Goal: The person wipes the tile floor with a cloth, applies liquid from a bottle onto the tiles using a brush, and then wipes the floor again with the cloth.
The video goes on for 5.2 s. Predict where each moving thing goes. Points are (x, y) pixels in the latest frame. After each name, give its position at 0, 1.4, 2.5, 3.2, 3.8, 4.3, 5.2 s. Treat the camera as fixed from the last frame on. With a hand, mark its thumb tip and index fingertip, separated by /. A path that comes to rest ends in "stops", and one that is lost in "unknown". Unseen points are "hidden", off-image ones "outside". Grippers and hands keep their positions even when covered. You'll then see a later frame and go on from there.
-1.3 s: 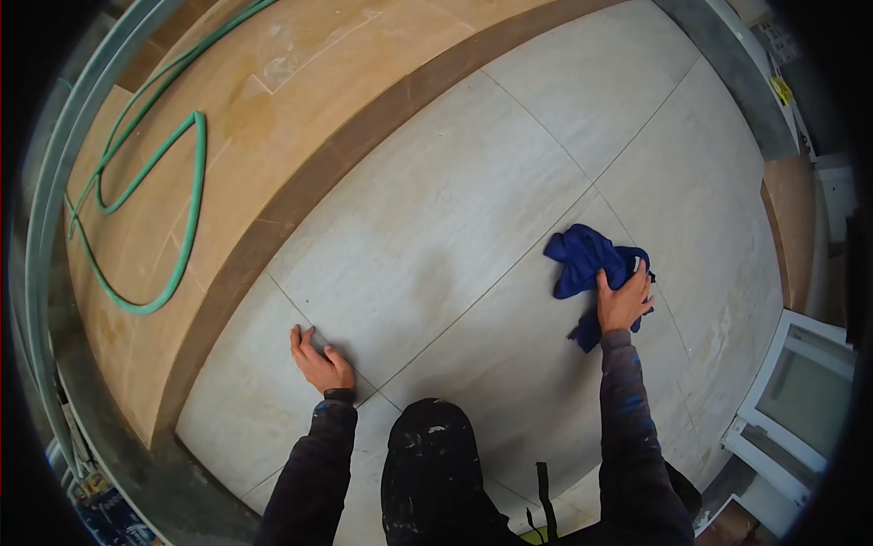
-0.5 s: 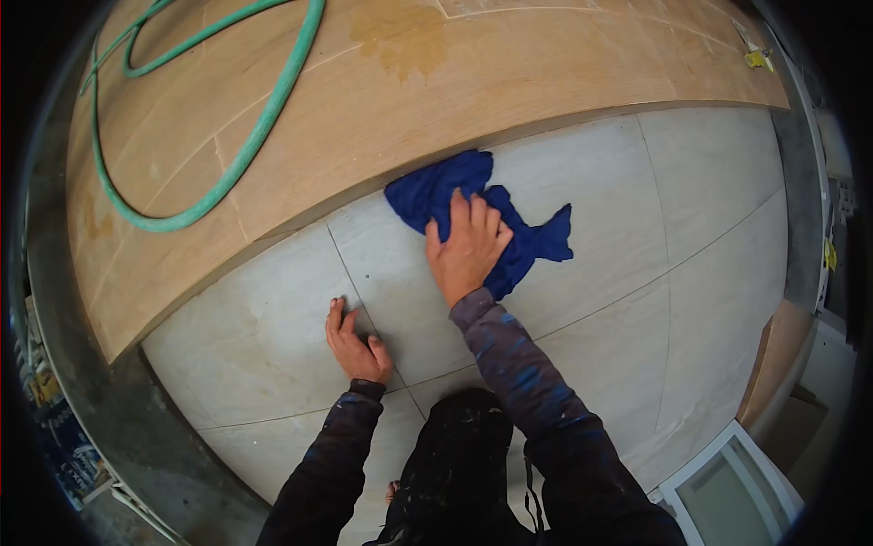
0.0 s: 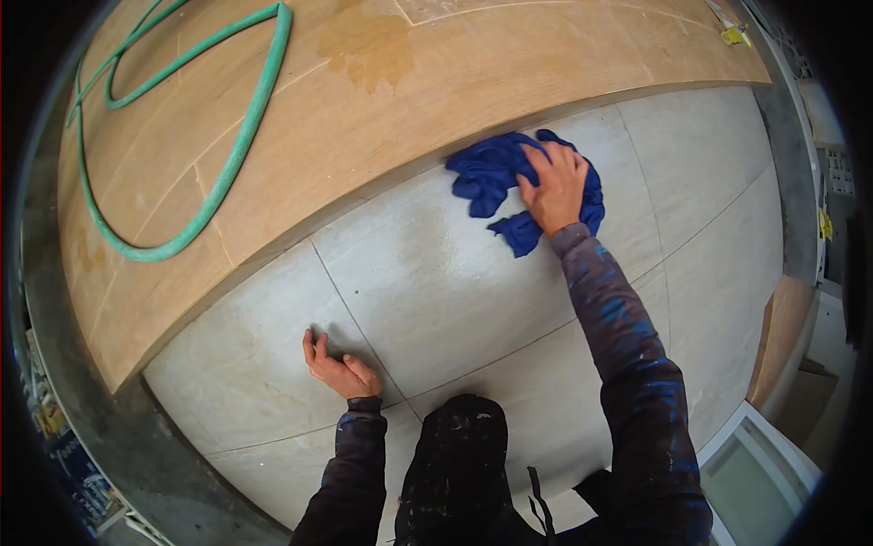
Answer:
blue cloth: (518, 180) (489, 208) (584, 160) (403, 243) (318, 422) (553, 444) (433, 376)
left hand: (345, 352)/(320, 334) (355, 355)/(334, 330) (353, 355)/(335, 332) (360, 347)/(336, 329) (353, 352)/(337, 329) (498, 483)/(502, 464) (437, 436)/(437, 426)
right hand: (529, 165)/(541, 128) (441, 207)/(478, 186) (572, 144)/(600, 125) (354, 244)/(382, 219) (328, 437)/(330, 390) (592, 442)/(582, 408) (411, 375)/(411, 336)

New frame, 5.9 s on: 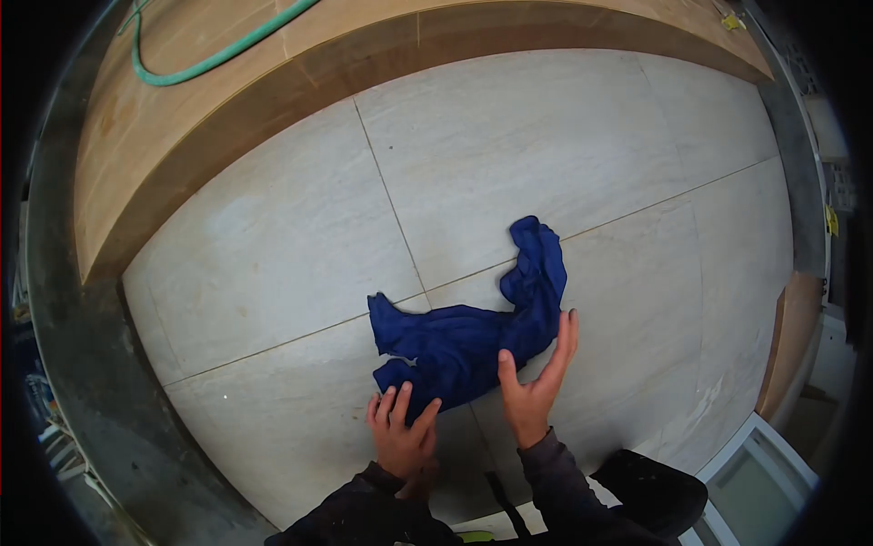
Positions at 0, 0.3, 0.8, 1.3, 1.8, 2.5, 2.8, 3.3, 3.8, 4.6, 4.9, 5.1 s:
blue cloth: (467, 334) (496, 254) (428, 189) (183, 288) (232, 311) (232, 275) (244, 264) (240, 272) (245, 264) (238, 277) (225, 293) (219, 293)
left hand: (430, 428)/(432, 408) (461, 323)/(459, 288) (430, 268)/(415, 239) (273, 359)/(246, 361) (175, 260)/(156, 273) (185, 234)/(175, 224) (201, 219)/(190, 201) (192, 228)/(180, 212) (205, 221)/(195, 193) (191, 222)/(174, 219) (155, 258)/(143, 249) (138, 279)/(129, 269)
right hand: (498, 352)/(552, 314) (489, 234)/(529, 195) (412, 125)/(441, 77) (187, 309)/(167, 289) (434, 135)/(438, 100) (436, 137)/(439, 96) (439, 140)/(441, 96) (436, 139)/(437, 96) (438, 140)/(439, 97) (437, 138)/(436, 94) (442, 137)/(439, 98) (444, 135)/(441, 99)

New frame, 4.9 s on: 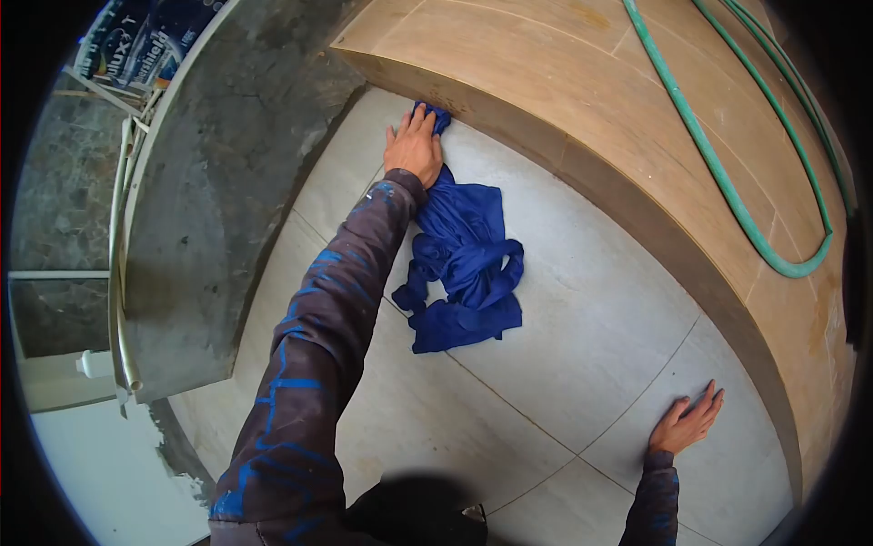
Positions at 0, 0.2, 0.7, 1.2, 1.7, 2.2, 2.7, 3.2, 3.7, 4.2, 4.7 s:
blue cloth: (461, 257) (447, 235) (405, 247) (347, 432) (432, 501) (497, 461) (471, 294) (467, 455) (527, 364) (566, 342) (489, 481)
left hand: (439, 140)/(436, 115) (392, 119)/(393, 99) (322, 246)/(318, 217) (327, 418)/(325, 403) (311, 467)/(309, 446) (465, 476)/(489, 456) (446, 319)/(435, 275) (420, 484)/(438, 448) (452, 337)/(469, 319) (444, 343)/(456, 325) (353, 408)/(351, 394)
right hand: (688, 400)/(715, 382) (689, 399)/(714, 381) (641, 350)/(670, 330) (359, 452)/(352, 432) outside (491, 460)/(524, 446) (449, 274)/(476, 241) (453, 461)/(475, 445) (559, 345)/(576, 320) (584, 309)/(601, 284) (507, 486)/(535, 478)

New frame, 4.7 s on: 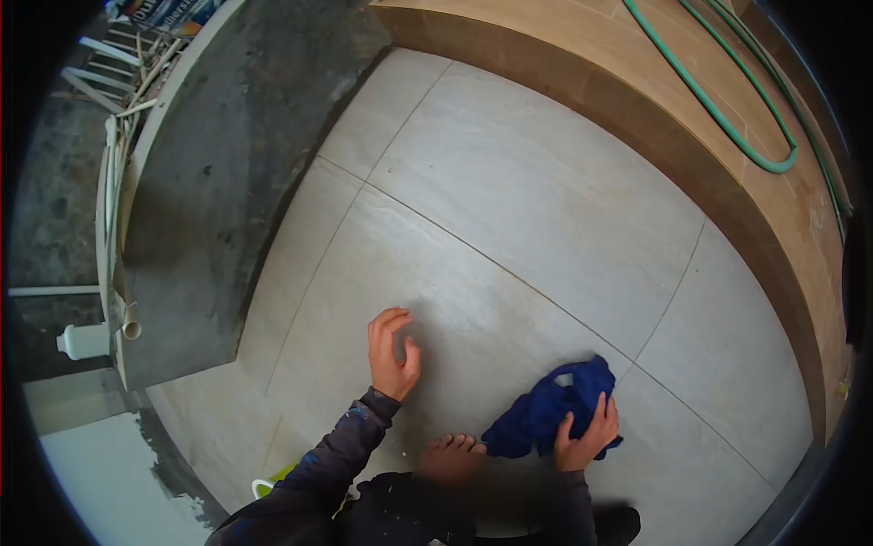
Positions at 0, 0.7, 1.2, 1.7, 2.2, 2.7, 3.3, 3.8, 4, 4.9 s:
blue cloth: (557, 407) (326, 235) (322, 384) (306, 319) (266, 367) (263, 367) (272, 372) (323, 436) (356, 464) (478, 536)
corrugated gray metal sheet: (115, 266) (115, 266) (115, 266) (86, 244) (85, 217) (67, 243) (67, 243) hidden hidden hidden
long white PVC pipe: (111, 225) (111, 225) (111, 225) (111, 225) (111, 225) (72, 254) (54, 373) stops
left hand: (405, 340)/(407, 318) (321, 391)/(305, 370) (325, 354)/(294, 341) (287, 242)/(279, 225) (252, 338)/(244, 324) (250, 339)/(240, 328) (248, 350)/(239, 338) (304, 430)/(292, 418) (355, 450)/(345, 432) (500, 538)/(511, 533)
right hand: (575, 409)/(603, 389) (287, 242)/(282, 210) (343, 380)/(332, 349) (116, 300)/(100, 294) (103, 248)/(91, 230) (95, 259)/(90, 250) (210, 299)/(159, 278) (563, 475)/(567, 458) (569, 489)/(575, 473) outside

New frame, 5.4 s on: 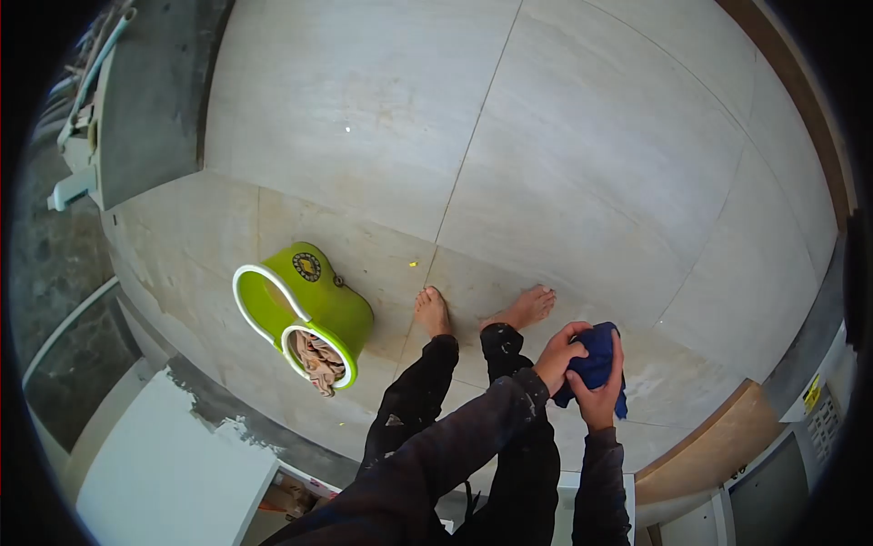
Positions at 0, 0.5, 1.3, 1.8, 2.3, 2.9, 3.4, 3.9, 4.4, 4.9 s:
blue cloth: (593, 366) (496, 238) (220, 179) (343, 267) (444, 481) (491, 511) (380, 510) (267, 470) (319, 297) (441, 175)
left hand: (585, 350)/(592, 330) (475, 278)/(462, 255) (256, 202)/(243, 206) (328, 326)/(324, 310) (395, 478)/(396, 474) (445, 519)/(451, 508) (356, 520)/(360, 501) (261, 496)/(255, 469) (325, 374)/(329, 366) (402, 220)/(423, 199)
right hand: (575, 373)/(617, 332) (511, 218)/(540, 194) (232, 194)/(217, 179) (344, 260)/(371, 225) (472, 474)/(489, 450) (527, 506)/(507, 487) (406, 497)/(400, 482) (287, 491)/(287, 452) (337, 313)/(376, 263) (428, 159)/(469, 132)

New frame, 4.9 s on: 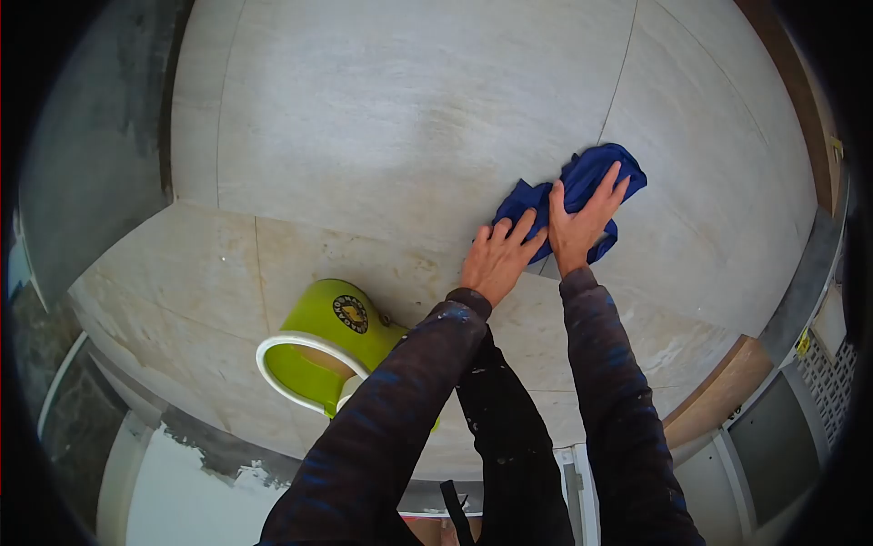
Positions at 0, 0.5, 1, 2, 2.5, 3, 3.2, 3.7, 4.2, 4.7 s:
blue cloth: (570, 205) (256, 197) (286, 455) (337, 343) (324, 359) stops
left hand: (514, 256)/(542, 231) (283, 276)/(259, 243) (290, 487)/(262, 467) (313, 353)/(296, 336) (290, 437)/(278, 432) (290, 535)/(277, 512) (210, 530)/(205, 517) unknown
right hand: (555, 184)/(613, 160) (236, 215)/(211, 190) (285, 442)/(272, 415) (324, 356)/(337, 341) (318, 459)/(308, 419) outside/(487, 518) outside (182, 527)/(174, 506) unknown

